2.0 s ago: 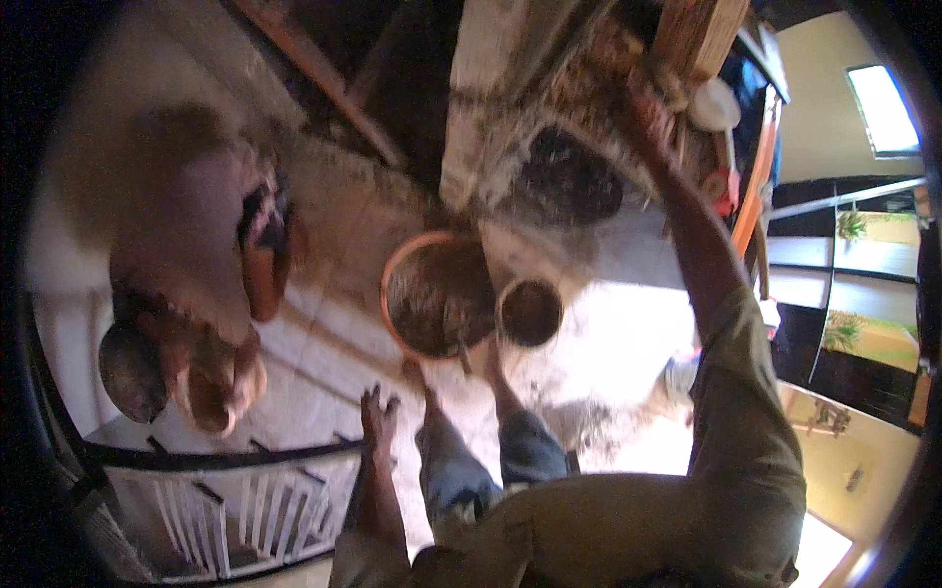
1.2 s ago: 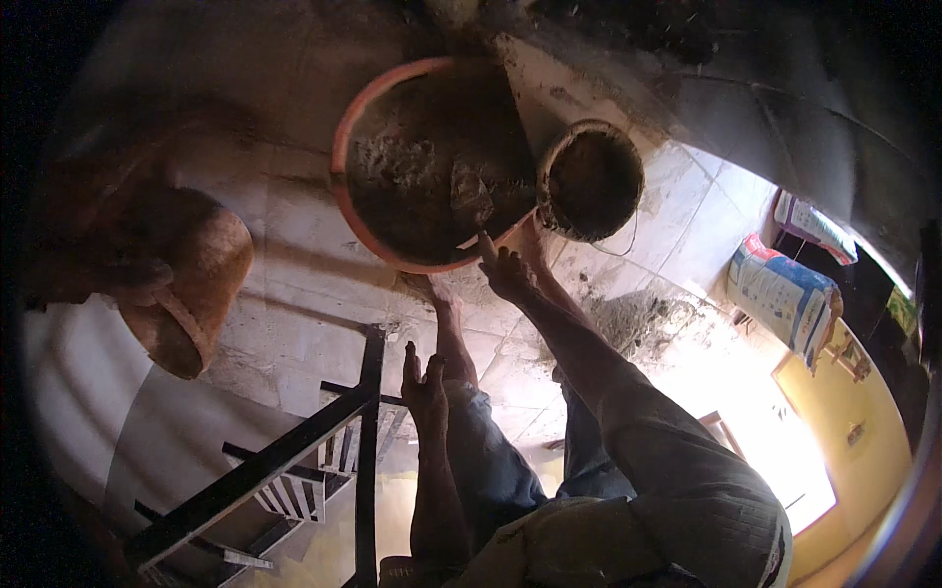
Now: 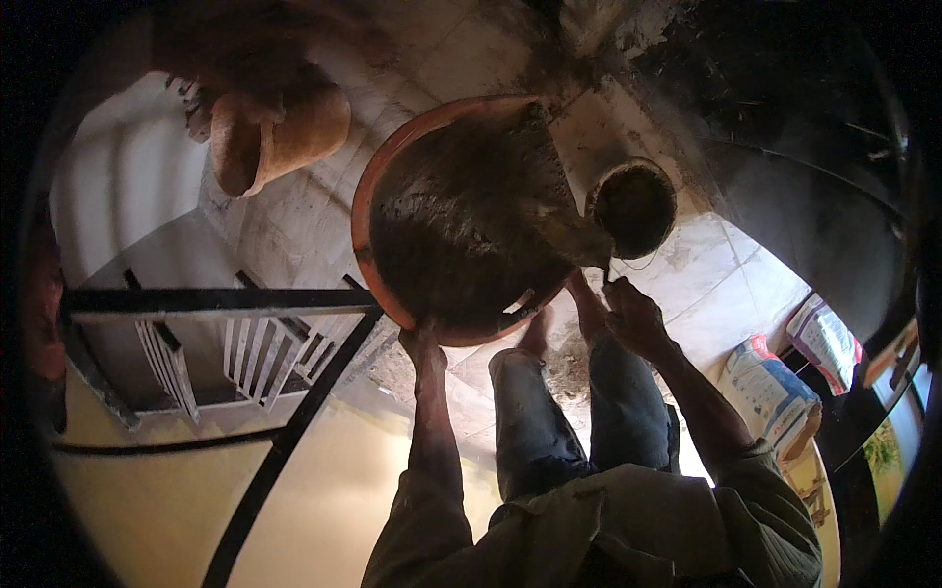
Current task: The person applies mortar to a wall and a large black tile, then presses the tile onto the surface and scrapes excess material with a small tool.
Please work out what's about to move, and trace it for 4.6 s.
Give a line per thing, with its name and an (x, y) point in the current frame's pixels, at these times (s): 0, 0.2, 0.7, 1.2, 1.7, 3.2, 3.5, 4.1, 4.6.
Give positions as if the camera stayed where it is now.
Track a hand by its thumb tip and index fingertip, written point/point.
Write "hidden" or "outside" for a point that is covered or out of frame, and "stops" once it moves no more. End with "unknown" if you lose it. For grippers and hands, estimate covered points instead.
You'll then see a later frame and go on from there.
orange cut-off mortar basin: (468, 220) (451, 294) (574, 529) (663, 560) (690, 509) (616, 546) (617, 539) (626, 548) (632, 540)
pointed trowel with wooden handle: (580, 240) (638, 273) (734, 380) (775, 377) (805, 357) (778, 359) (775, 357) (780, 355) (788, 345)
left hand: (437, 314)/(424, 299) (442, 370)/(428, 352) (516, 493)/(510, 480) (597, 526)/(591, 515) (650, 517)/(651, 509) (639, 538)/(638, 533) (632, 532)/(630, 530) (638, 528)/(633, 526) (645, 527)/(638, 527)
right hand: (610, 312)/(609, 289) (651, 351)/(661, 335) (729, 453)/(743, 443) (789, 439)/(796, 427) (816, 417)/(823, 406) (807, 411)/(813, 393) (805, 406)/(813, 391) (807, 401)/(814, 386) (812, 393)/(817, 377)

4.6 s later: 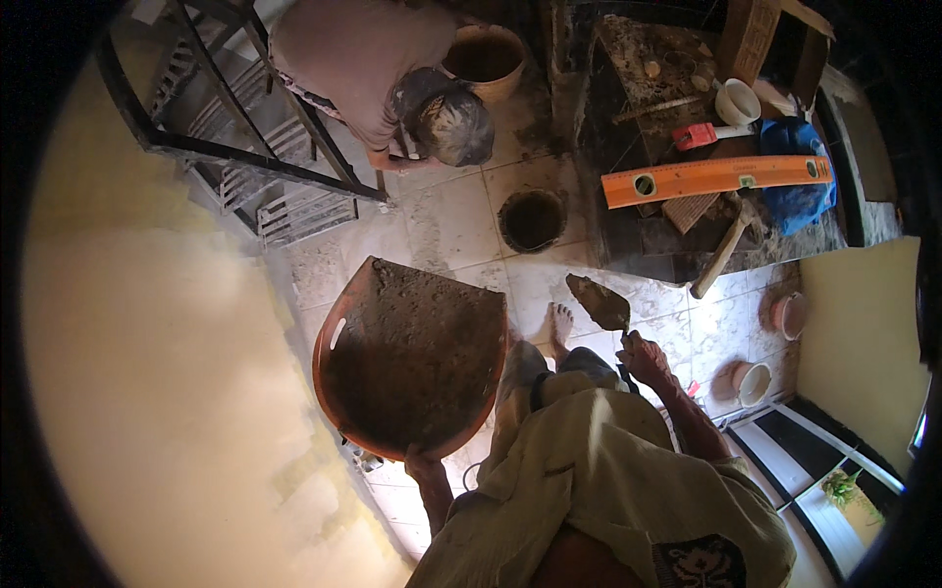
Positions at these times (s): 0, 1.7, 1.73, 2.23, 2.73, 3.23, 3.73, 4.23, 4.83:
orange cut-off mortar basin: (411, 360) (455, 391) (455, 391) (478, 395) (489, 379) (482, 352) (476, 325) (469, 277) (461, 238)
pointed trowel with wooden handle: (602, 306) (559, 233) (556, 228) (537, 216) (541, 227) (532, 236) (528, 230) (547, 230) (454, 243)
left hand: (428, 446)/(422, 440) (467, 472)/(467, 470) (468, 472)/(468, 471) (468, 438)/(469, 443) (470, 422)/(471, 427) unknown
right hand: (621, 353)/(629, 342) (566, 259)/(574, 246) (566, 255)/(571, 245) (549, 228)/(550, 227) (549, 239)/(552, 241) (540, 247)/(542, 247) (547, 240)/(550, 243) (561, 241)/(566, 252) (499, 264)/(504, 257)

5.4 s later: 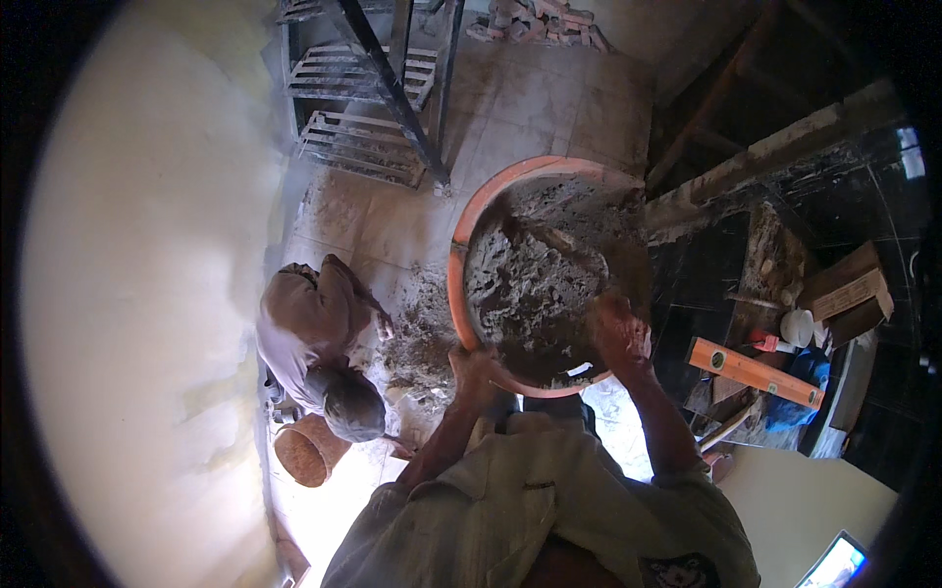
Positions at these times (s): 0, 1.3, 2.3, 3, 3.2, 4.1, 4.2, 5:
orange cut-off mortar basin: (551, 275) (567, 288) (613, 241) (637, 195) (630, 188) (645, 180) (643, 169) (642, 154)
pointed trowel with wooden handle: (564, 250) (554, 316) (609, 231) (626, 242) (645, 217) (641, 191) (651, 192) (639, 173)
left hand: (488, 342)/(486, 347) (479, 341)/(479, 339) (510, 279)/(501, 272) (529, 214)/(521, 210) (526, 206)/(517, 204) (543, 196)/(538, 190) (543, 191)/(536, 184) (537, 173)/(531, 166)
right hand: (598, 315)/(603, 300) (581, 374)/(584, 368) (602, 328)/(616, 315) (621, 307)/(636, 286) (607, 291)/(642, 265) (627, 277)/(653, 257) (634, 268)/(656, 248) (633, 256)/(650, 229)

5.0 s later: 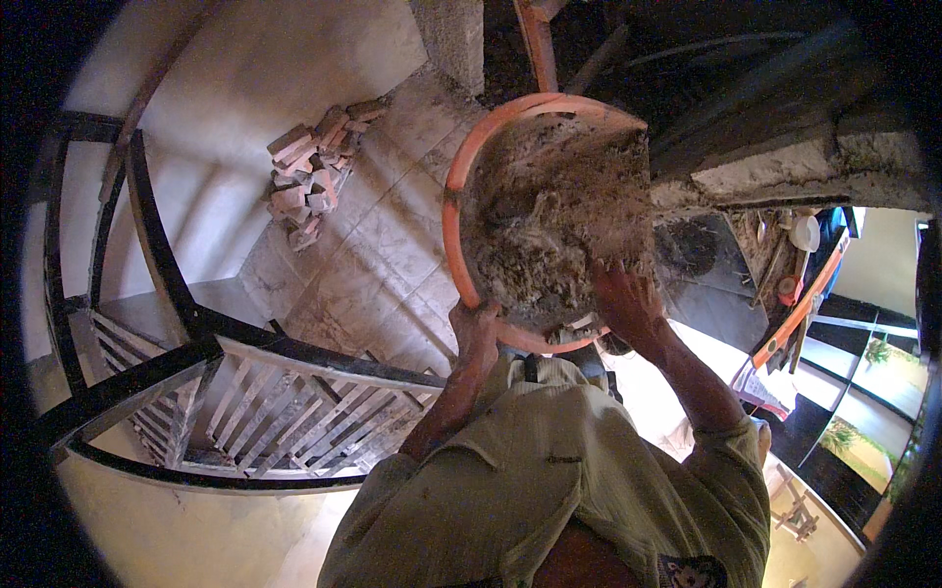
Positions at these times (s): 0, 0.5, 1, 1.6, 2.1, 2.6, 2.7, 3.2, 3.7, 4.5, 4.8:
pointed trowel with wooden handle: (559, 235) (565, 236) (518, 281) (544, 247) (576, 242) (582, 280) (583, 283) (582, 304) (553, 276) (562, 247) (569, 233)
left hand: (497, 302)/(490, 301) (499, 311)/(492, 307) (498, 315)/(495, 311) (484, 305)/(478, 302) (493, 298)/(485, 300) (486, 311)/(481, 311) (483, 311)/(478, 311) (477, 323)/(474, 325) (481, 329)/(476, 326) (489, 324)/(482, 324) (494, 322)/(488, 318)
right hand: (606, 293)/(599, 266) (603, 291)/(602, 258) (562, 331)/(564, 318) (594, 324)/(588, 304) (607, 300)/(614, 269) (639, 314)/(638, 298) (643, 319)/(640, 305) (639, 324)/(637, 302) (609, 301)/(607, 284) (593, 307)/(595, 285) (607, 292)/(610, 274)

